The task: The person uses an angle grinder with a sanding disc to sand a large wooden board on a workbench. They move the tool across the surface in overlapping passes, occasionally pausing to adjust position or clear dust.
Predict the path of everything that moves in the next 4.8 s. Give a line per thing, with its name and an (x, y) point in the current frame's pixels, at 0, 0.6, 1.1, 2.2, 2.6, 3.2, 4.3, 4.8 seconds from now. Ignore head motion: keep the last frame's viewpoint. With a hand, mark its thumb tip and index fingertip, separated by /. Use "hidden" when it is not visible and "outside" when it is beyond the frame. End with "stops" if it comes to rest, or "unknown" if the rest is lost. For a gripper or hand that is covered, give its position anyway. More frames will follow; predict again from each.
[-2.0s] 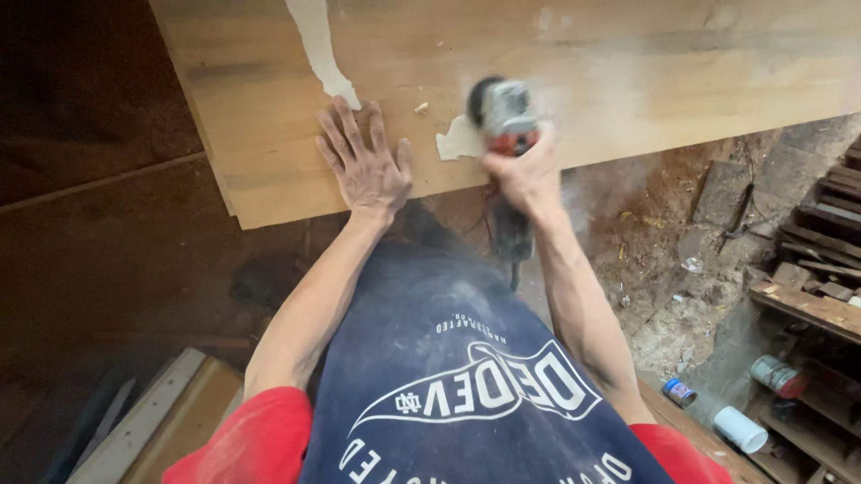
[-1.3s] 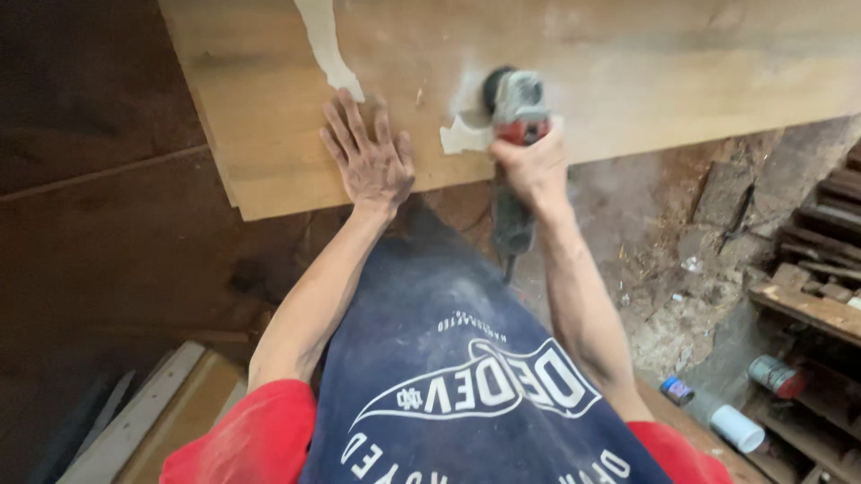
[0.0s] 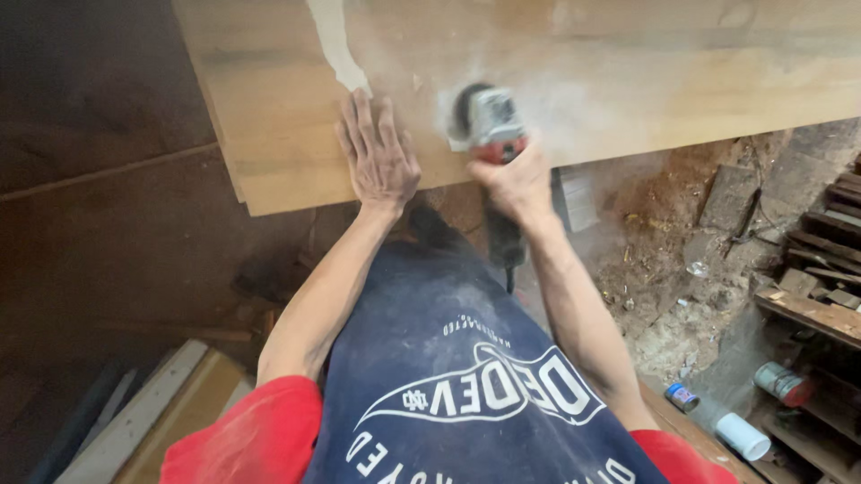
corded angle grinder with sanding disc: (499, 161) (516, 161) (525, 175) (551, 165) (530, 179) (523, 176) (512, 173) (502, 190)
right hand: (471, 168)/(508, 143) (478, 175)/(514, 151) (494, 181)/(537, 155) (515, 161)/(560, 148) (511, 174)/(548, 152) (507, 168)/(549, 145) (485, 175)/(529, 149) (472, 193)/(516, 159)

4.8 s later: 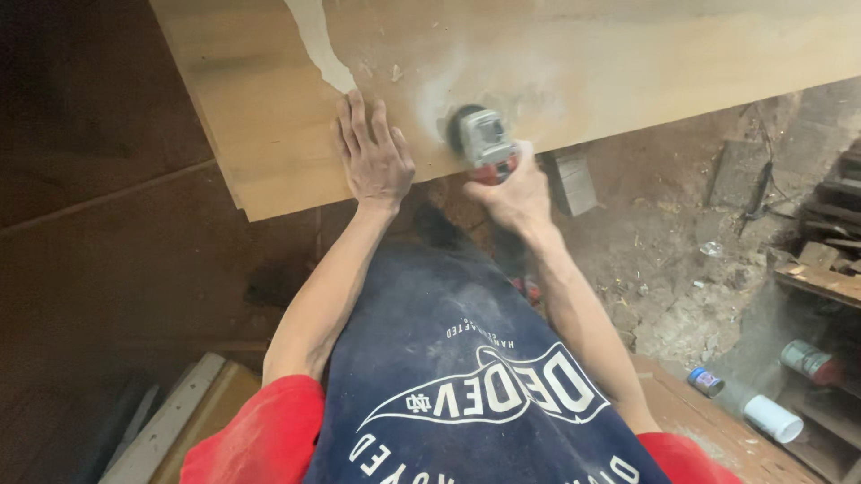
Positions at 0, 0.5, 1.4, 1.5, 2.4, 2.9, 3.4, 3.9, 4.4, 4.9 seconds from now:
corded angle grinder with sanding disc: (495, 181) (483, 171) (554, 161) (577, 156) (523, 152) (516, 148) (514, 95) (433, 116) (441, 106) (446, 90)
left hand: (394, 134)/(376, 104) (390, 131)/(372, 102) (407, 127)/(382, 100) (409, 128)/(385, 101) (408, 128)/(384, 99) (427, 147)/(402, 97) (415, 140)/(377, 93) (395, 137)/(386, 132) (324, 94)/(305, 78) (331, 92)/(309, 81)
right hand: (465, 186)/(507, 149) (459, 176)/(501, 140) (532, 156)/(571, 136) (549, 152)/(580, 132) (492, 153)/(532, 128) (491, 156)/(529, 111) (485, 96)/(519, 60) (409, 127)/(434, 75) (417, 107)/(453, 67) (412, 103)/(455, 66)

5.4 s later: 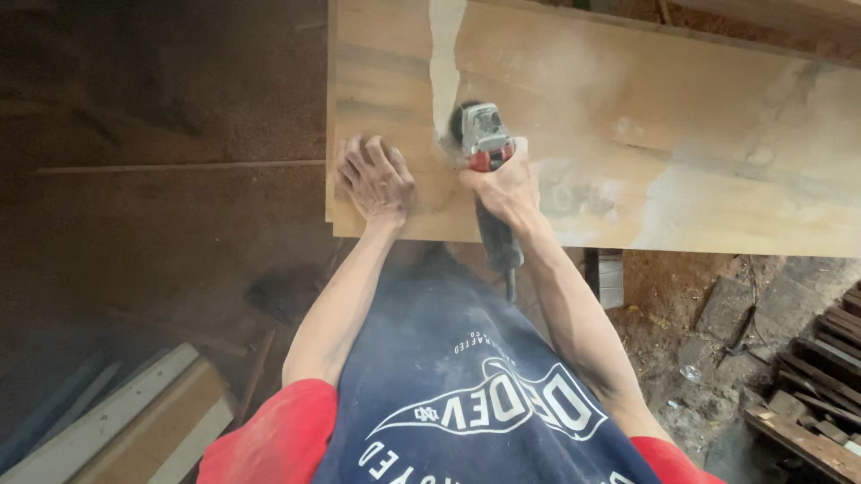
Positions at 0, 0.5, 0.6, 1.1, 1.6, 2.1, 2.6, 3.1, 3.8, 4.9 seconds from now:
corded angle grinder with sanding disc: (490, 172) (487, 176) (486, 183) (501, 183) (476, 157) (483, 74) (567, 145) (557, 194) (531, 211) (494, 169)
left hand: (393, 149)/(376, 139) (393, 148)/(377, 137) (394, 147)/(378, 136) (388, 144)/(373, 132) (392, 142)/(376, 128) (397, 151)/(379, 143) (398, 151)/(374, 138) (386, 175)/(363, 167) (366, 162)/(345, 152) (384, 175)/(339, 160)
right hand: (466, 173)/(506, 146) (466, 181)/(503, 150) (465, 184)/(500, 152) (473, 185)/(507, 158) (452, 158)/(482, 127) (451, 72)/(483, 45) (536, 143)/(568, 121) (536, 193)/(567, 174) (513, 217)/(549, 184) (469, 176)/(492, 145)

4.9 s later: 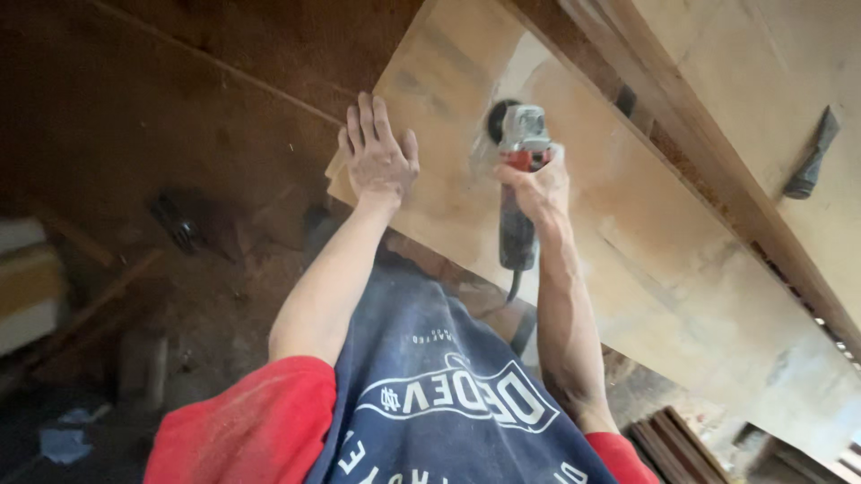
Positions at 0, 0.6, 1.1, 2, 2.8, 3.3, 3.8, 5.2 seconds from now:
corded angle grinder with sanding disc: (521, 175) (520, 177) (523, 170) (510, 198) (561, 103) (562, 80) (567, 70) (561, 73)
right hand: (498, 170)/(526, 153) (506, 169)/(532, 150) (504, 163)/(537, 151) (494, 188)/(526, 164) (534, 95)/(568, 78) (531, 72)/(559, 59) (546, 54)/(565, 38) (543, 66)/(575, 43)

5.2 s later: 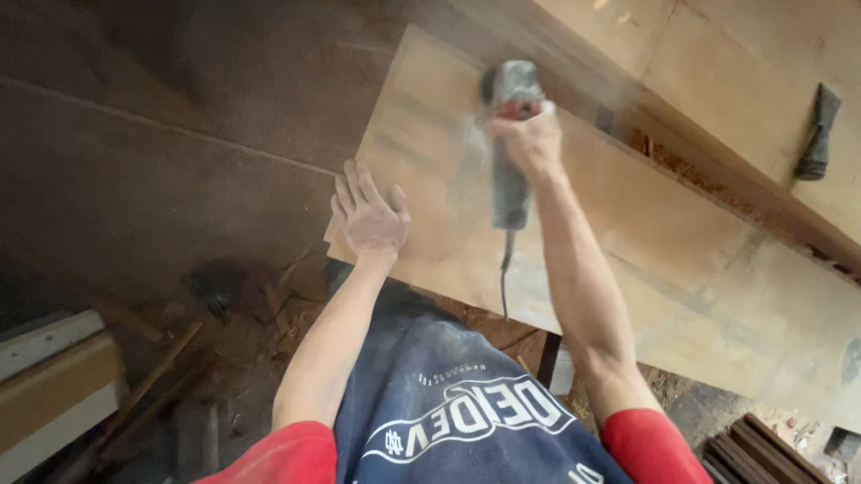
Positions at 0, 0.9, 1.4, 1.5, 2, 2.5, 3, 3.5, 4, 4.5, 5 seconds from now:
corded angle grinder with sanding disc: (513, 133) (528, 128) (531, 116) (512, 118) (528, 130) (524, 163) (497, 165) (544, 163) (514, 140) (517, 162) (521, 169)
right hand: (495, 130)/(520, 108) (508, 118)/(526, 106) (501, 106)/(521, 94) (495, 106)/(531, 87) (494, 127)/(513, 110) (503, 153)/(516, 133) (483, 157)/(506, 134) (529, 154)/(543, 137) (500, 129)/(518, 112) (493, 159)/(510, 139) (493, 162)/(515, 143)

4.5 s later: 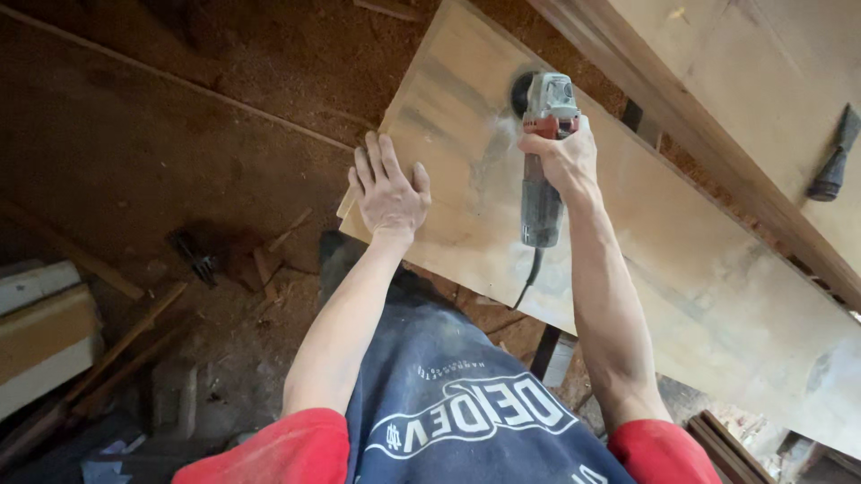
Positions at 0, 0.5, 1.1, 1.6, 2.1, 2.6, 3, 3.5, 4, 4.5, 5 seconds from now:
corded angle grinder with sanding disc: (546, 148) (549, 156) (530, 166) (528, 174) (531, 183) (523, 187) (539, 172) (507, 153) (517, 187) (527, 158) (540, 176)
right hand: (522, 143)/(541, 123) (522, 146)/(546, 128) (517, 159)/(541, 138) (515, 162)/(542, 140) (521, 169)/(546, 151) (510, 182)/(535, 166) (510, 168)/(535, 152) (486, 148)/(510, 131) (501, 177)/(523, 160) (506, 155)/(531, 138) (519, 165)/(541, 147)

